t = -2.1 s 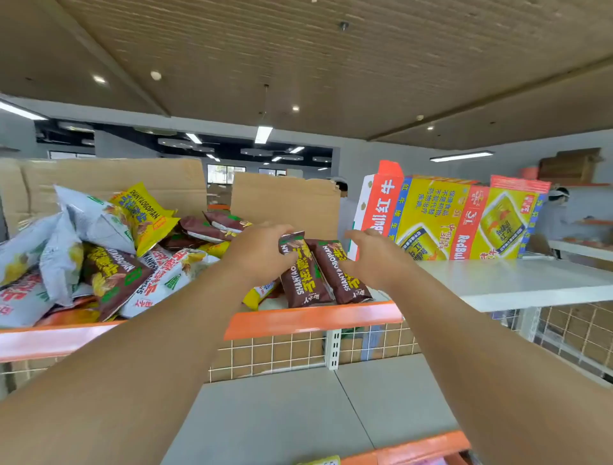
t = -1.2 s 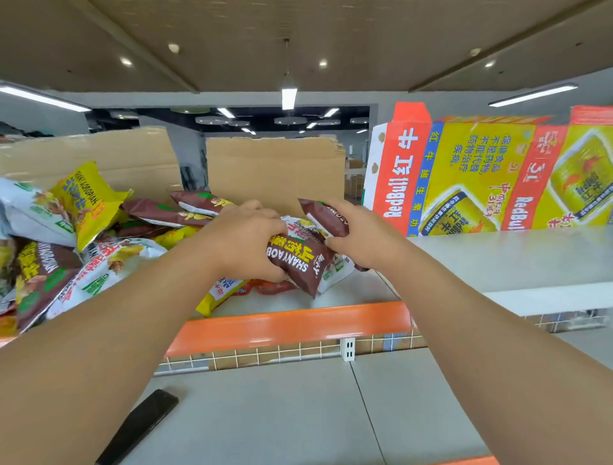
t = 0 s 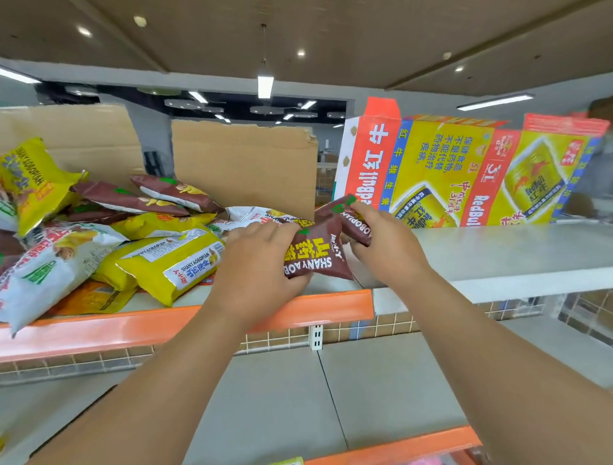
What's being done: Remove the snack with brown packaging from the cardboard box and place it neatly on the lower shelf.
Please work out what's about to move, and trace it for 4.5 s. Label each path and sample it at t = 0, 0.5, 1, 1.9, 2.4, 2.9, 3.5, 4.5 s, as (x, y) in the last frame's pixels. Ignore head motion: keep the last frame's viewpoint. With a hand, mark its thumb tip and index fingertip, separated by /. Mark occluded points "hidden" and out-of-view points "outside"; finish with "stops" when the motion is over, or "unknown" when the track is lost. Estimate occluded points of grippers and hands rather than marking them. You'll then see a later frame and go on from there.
brown snack packet: (308, 253) (384, 307) (538, 374) (509, 366) (492, 381) (490, 380) (491, 369) (490, 364)
brown snack packet: (349, 219) (436, 253) outside (606, 359) (571, 356) (573, 359) (554, 337) (560, 331)
left hand: (311, 273)/(296, 234) (396, 307)/(395, 270) (606, 414)/(589, 378) (543, 371)/(529, 346) (539, 385)/(513, 349) (553, 376)/(517, 349) (548, 367)/(517, 342) (550, 362)/(518, 340)
right hand: (358, 243)/(353, 204) (443, 283)/(443, 233) outside outside/(599, 345) (589, 366)/(557, 344) (574, 372)/(555, 351) (561, 345)/(540, 331) (552, 344)/(540, 319)

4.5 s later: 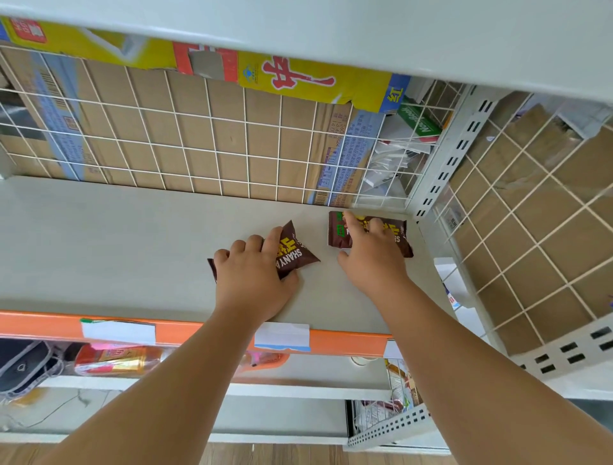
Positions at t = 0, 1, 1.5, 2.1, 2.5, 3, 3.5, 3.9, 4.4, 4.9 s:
brown snack packet: (270, 255) (280, 256) (282, 240) (290, 215) (289, 217) (295, 211) (301, 210) (301, 210) hidden hidden
brown snack packet: (369, 233) (378, 218) (378, 218) (378, 218) (379, 216) (377, 215) (373, 213) hidden hidden hidden
left hand: (293, 268)/(275, 229) (286, 274)/(281, 235) (275, 249)/(309, 224) (309, 239)/(319, 205) (320, 245)/(317, 213) (328, 244)/(325, 207) (210, 250)/(194, 213) unknown
right hand: (342, 248)/(351, 210) (343, 269)/(354, 233) (332, 270)/(343, 248) (335, 269)/(348, 248) (347, 231)/(357, 202) (334, 236)/(350, 204) (238, 244)/(252, 202) outside unknown

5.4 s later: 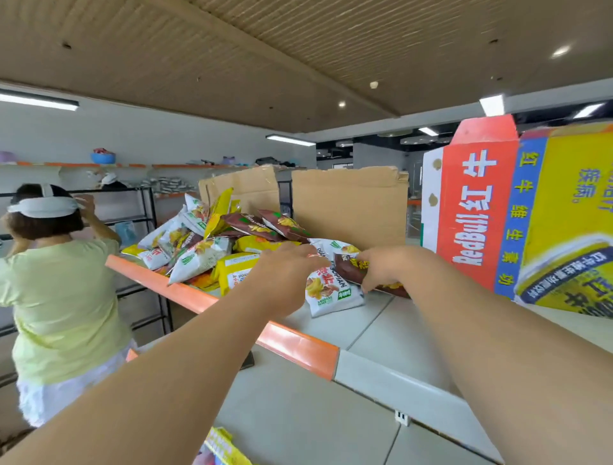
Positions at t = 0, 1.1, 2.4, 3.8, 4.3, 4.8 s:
brown snack packet: (369, 273) (499, 337) (375, 297) (399, 275) outside hidden
white snack packet: (329, 289) (416, 308) (405, 321) (451, 309) outside hidden
left hand: (293, 282)/(329, 259) (382, 288)/(416, 292) (382, 287)/(396, 288) (390, 298)/(402, 263) outside unknown
right hand: (363, 291)/(360, 261) (455, 313)/(476, 291) (395, 297)/(401, 305) (440, 332)/(437, 278) unknown

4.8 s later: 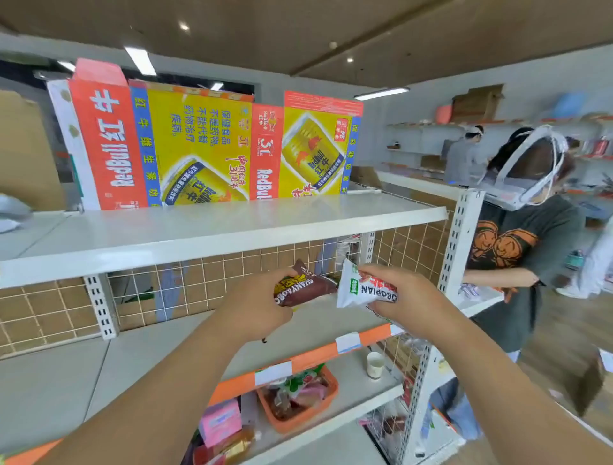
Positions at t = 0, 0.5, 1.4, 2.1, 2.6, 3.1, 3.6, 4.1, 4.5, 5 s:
brown snack packet: (299, 289) (272, 317) (248, 351) (228, 346) (230, 346) (319, 322) (329, 303) (337, 303) (352, 298) (365, 291)
white snack packet: (368, 289) (332, 315) (292, 329) (263, 301) stops
left hand: (283, 311)/(299, 273) (264, 335)/(272, 305) (256, 361)/(252, 344) (232, 359)/(232, 340) (237, 357)/(234, 339) (326, 329)/(321, 314) (333, 314)/(330, 294) (329, 310)/(316, 301) (331, 313)/(317, 303) (331, 315)/(318, 307)
right hand: (375, 305)/(356, 265) (333, 327)/(322, 300) (289, 339)/(278, 318) (263, 305)/(250, 293) (266, 318)/(256, 299) (337, 311)/(329, 298) (343, 310)/(332, 296) (350, 310)/(340, 299) (341, 314)/(335, 297) (354, 306)/(349, 291)

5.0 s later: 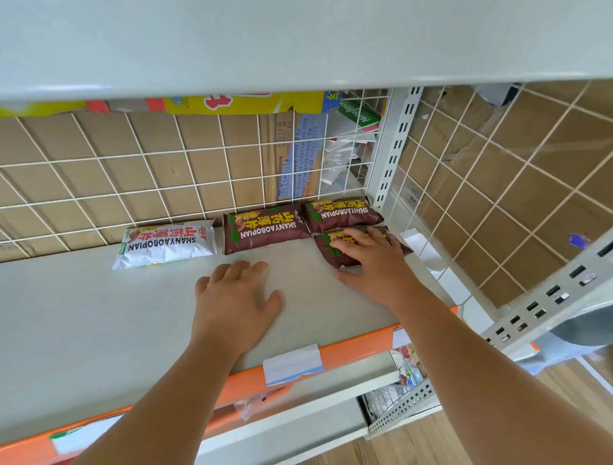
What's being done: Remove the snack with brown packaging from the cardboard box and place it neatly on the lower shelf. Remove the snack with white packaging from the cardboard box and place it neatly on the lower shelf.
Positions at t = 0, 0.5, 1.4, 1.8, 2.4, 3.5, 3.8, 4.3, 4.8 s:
left hand: (278, 292)/(264, 267) (278, 299)/(267, 268) outside unknown
right hand: (335, 272)/(331, 240) (329, 282)/(327, 241) outside unknown

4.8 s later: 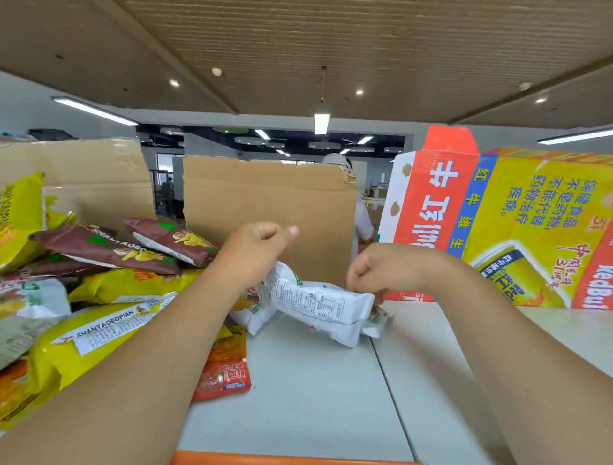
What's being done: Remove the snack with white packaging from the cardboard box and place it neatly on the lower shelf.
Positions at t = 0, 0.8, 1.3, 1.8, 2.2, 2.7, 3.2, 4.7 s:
white snack packet: (314, 305) (326, 363) (317, 360) (293, 350) (309, 339) (349, 335) outside outside
white snack packet: (374, 318) (385, 332) (385, 334) (381, 327) (397, 330) (455, 333) outside outside
left hand: (298, 228)/(287, 254) (297, 330)/(326, 342) (335, 334)/(333, 340) (314, 367)/(306, 313) (303, 363)/(317, 318) (336, 353)/(369, 319) outside outside
right hand: (355, 294)/(355, 299) (333, 311)/(355, 307) (352, 328)/(367, 324) (338, 336)/(330, 289) (378, 349)/(345, 303) (462, 349)/(425, 301) outside outside

